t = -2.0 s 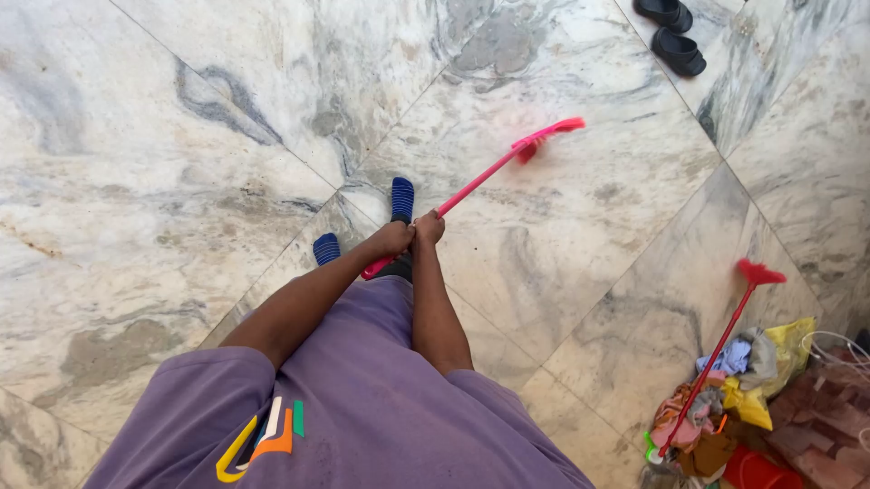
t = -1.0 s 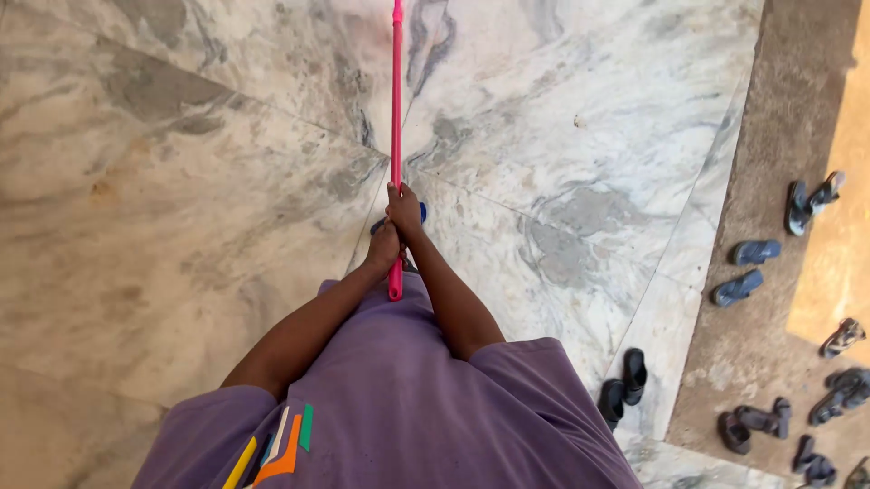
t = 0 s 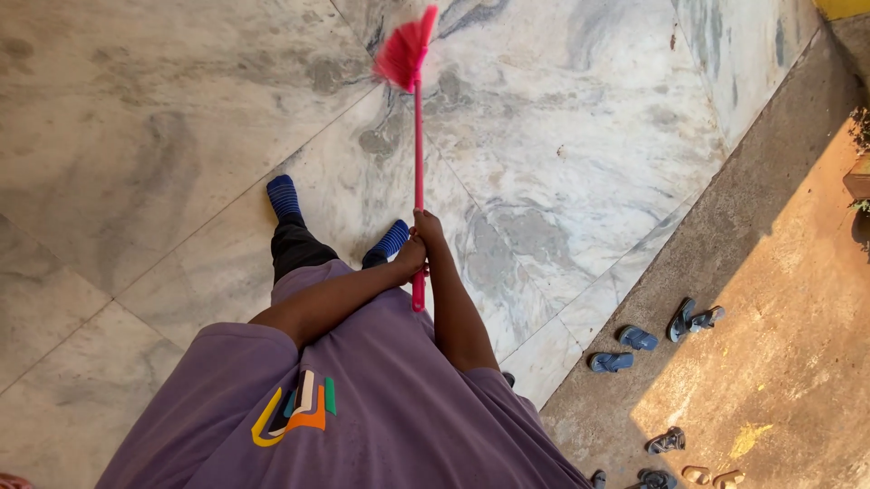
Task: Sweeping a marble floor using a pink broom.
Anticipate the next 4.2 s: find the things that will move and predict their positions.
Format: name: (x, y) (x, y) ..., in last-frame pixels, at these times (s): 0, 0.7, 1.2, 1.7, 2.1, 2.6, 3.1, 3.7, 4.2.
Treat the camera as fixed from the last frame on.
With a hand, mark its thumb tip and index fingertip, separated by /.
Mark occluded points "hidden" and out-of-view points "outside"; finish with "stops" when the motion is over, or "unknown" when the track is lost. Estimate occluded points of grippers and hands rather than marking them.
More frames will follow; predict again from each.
pink broom: (419, 147) (407, 104) (393, 100) (507, 107) outside (414, 26) (555, 2) outside outside
left hand: (420, 240)/(420, 249) (431, 213)/(431, 219) (403, 195)/(409, 209) (443, 194)/(439, 208) (384, 123)/(387, 135) (410, 129)/(416, 143) (483, 79)/(474, 111) (385, 15)/(376, 18) (449, 32)/(444, 43)
right hand: (415, 207)/(411, 216) (422, 178)/(416, 172) (391, 168)/(389, 168) (463, 160)/(459, 167) (373, 71)/(367, 67) (405, 93)/(402, 97) (498, 68)/(492, 73) outside outside

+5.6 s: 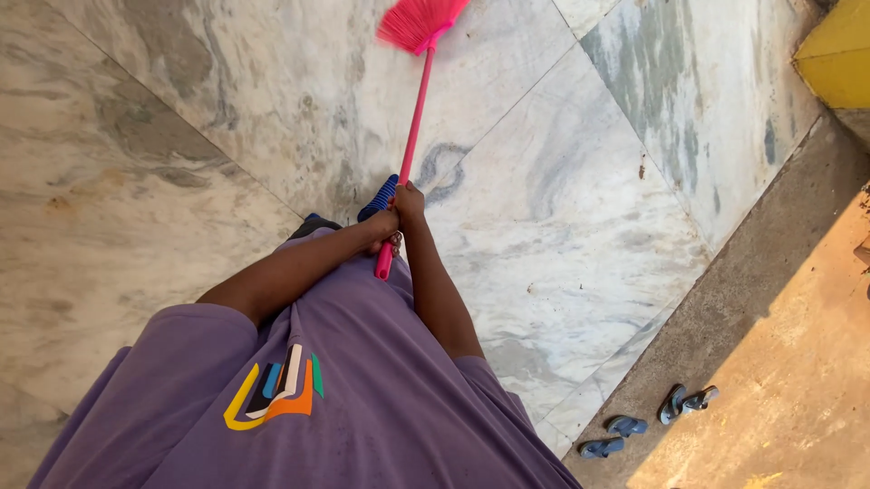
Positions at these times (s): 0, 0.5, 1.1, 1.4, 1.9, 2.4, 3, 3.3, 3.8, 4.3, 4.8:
pink broom: (415, 129) (530, 124) (375, 22) (475, 51) outside outside outside outside outside outside outside
left hand: (404, 223)/(400, 231) (468, 193)/(452, 217) (382, 102)/(390, 133) (428, 116)/(423, 144) (472, 33)/(457, 74) outside/(463, 1) outside/(566, 19) outside outside outside outside
right hand: (396, 189)/(393, 190) (490, 162)/(477, 162) (370, 81)/(369, 99) (443, 105)/(433, 118) (489, 21)/(480, 32) outside (591, 8)/(581, 13) outside outside outside outside

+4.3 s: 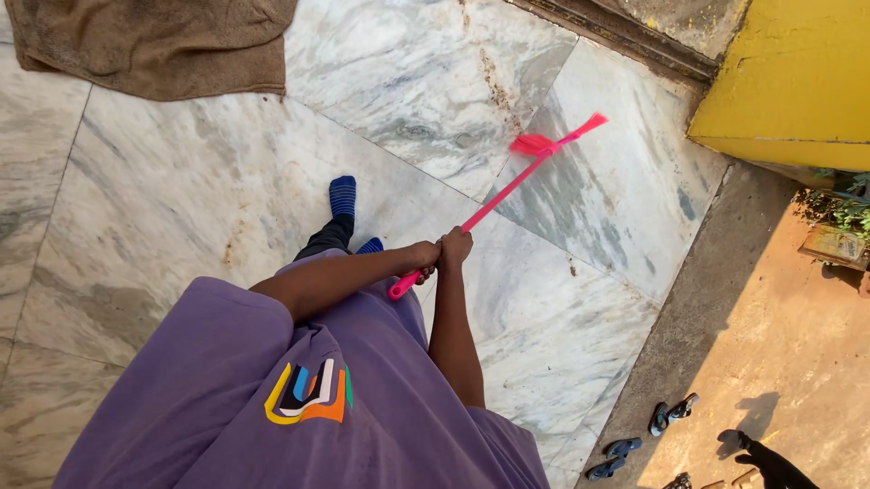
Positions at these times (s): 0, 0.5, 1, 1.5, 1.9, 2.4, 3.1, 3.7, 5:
pink broom: (499, 197) (365, 89) (490, 96) (602, 106) (606, 126) (679, 155) (682, 192) (694, 181) (590, 215)
left hand: (443, 245)/(433, 263) (392, 181)/(405, 202) (470, 181)/(469, 202) (542, 180)/(535, 206) (547, 158)/(540, 172) (609, 173)/(593, 189) (627, 185)/(620, 189) (661, 189)/(658, 197) (693, 187)/(712, 171)
right hand: (458, 227)/(453, 231) (376, 154)/(376, 141) (468, 150)/(464, 152) (562, 154)/(560, 148) (553, 150)/(548, 151) (630, 168)/(626, 167) (646, 186)/(641, 186) (647, 173)/(641, 170) (577, 185)/(583, 180)

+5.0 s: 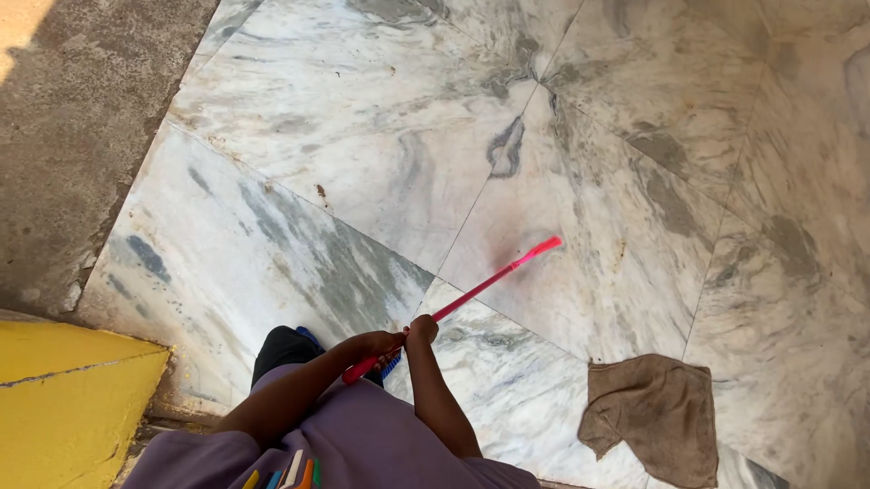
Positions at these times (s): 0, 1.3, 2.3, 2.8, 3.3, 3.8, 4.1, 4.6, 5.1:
pink broom: (465, 297) (331, 247) (324, 245) (382, 201) (481, 249) (372, 163) (403, 120) (510, 158) (390, 107)
left hand: (406, 331)/(392, 349) (275, 314)/(269, 337) (322, 304)/(327, 323) (375, 260)/(376, 280) (442, 277)/(434, 295) (372, 226)/(376, 246) (400, 194)/(401, 213) (487, 197)/(485, 212) (425, 154)/(436, 169)
right hand: (420, 317)/(410, 321) (312, 279)/(305, 289) (314, 276)/(311, 286) (372, 230)/(367, 240) (454, 267)/(444, 274) (366, 194)/(362, 204) (397, 160)/(390, 171) (491, 184)/(483, 193) (398, 138)/(395, 150)

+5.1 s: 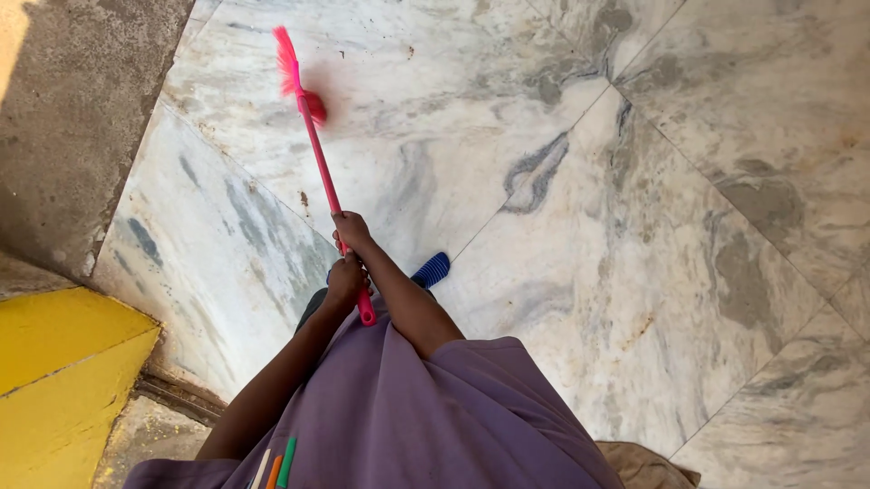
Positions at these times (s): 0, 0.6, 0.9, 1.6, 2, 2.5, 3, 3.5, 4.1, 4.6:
pink broom: (325, 174) (491, 97) (413, 106) outside outside outside outside outside outside outside
left hand: (351, 248)/(366, 264) (426, 185)/(422, 208) (382, 159)/(380, 181) (304, 76)/(318, 96) (398, 19)/(398, 43) (323, 43)/(342, 59) outside outside outside outside
right hand: (334, 211)/(332, 222) (454, 151)/(449, 165) (403, 144)/(401, 158) (292, 29)/(300, 40) (424, 11)/(419, 29) (306, 39)/(312, 52) outside outside outside outside

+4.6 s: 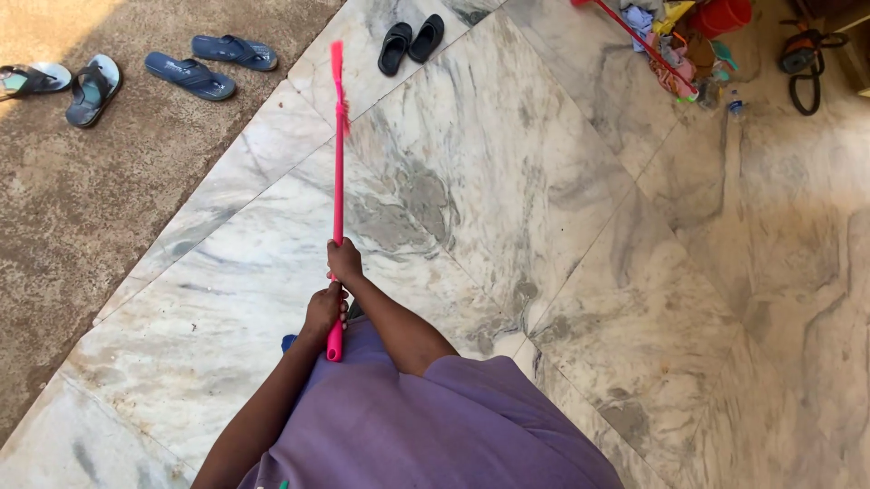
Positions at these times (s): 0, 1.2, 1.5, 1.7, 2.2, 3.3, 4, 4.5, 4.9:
pink broom: (339, 190) (192, 280) (199, 352) (251, 390) (250, 294) (312, 407) (172, 346) outside (234, 485)
left hand: (338, 281)/(345, 298) (251, 309)/(278, 304) (301, 326)/(322, 305) (307, 323)/(315, 295) (261, 242)/(278, 223) (307, 331)/(309, 311) (254, 322)/(274, 314) (240, 410)/(250, 390) (251, 420)/(257, 399)
right hand: (327, 237)/(329, 244) (216, 296)/(234, 301) (255, 334)/(267, 328) (278, 355)/(286, 346) (261, 263)/(266, 259) (319, 364)/(311, 382) (230, 334)/(222, 333) (225, 452)/(211, 458) (260, 437)/(258, 437)

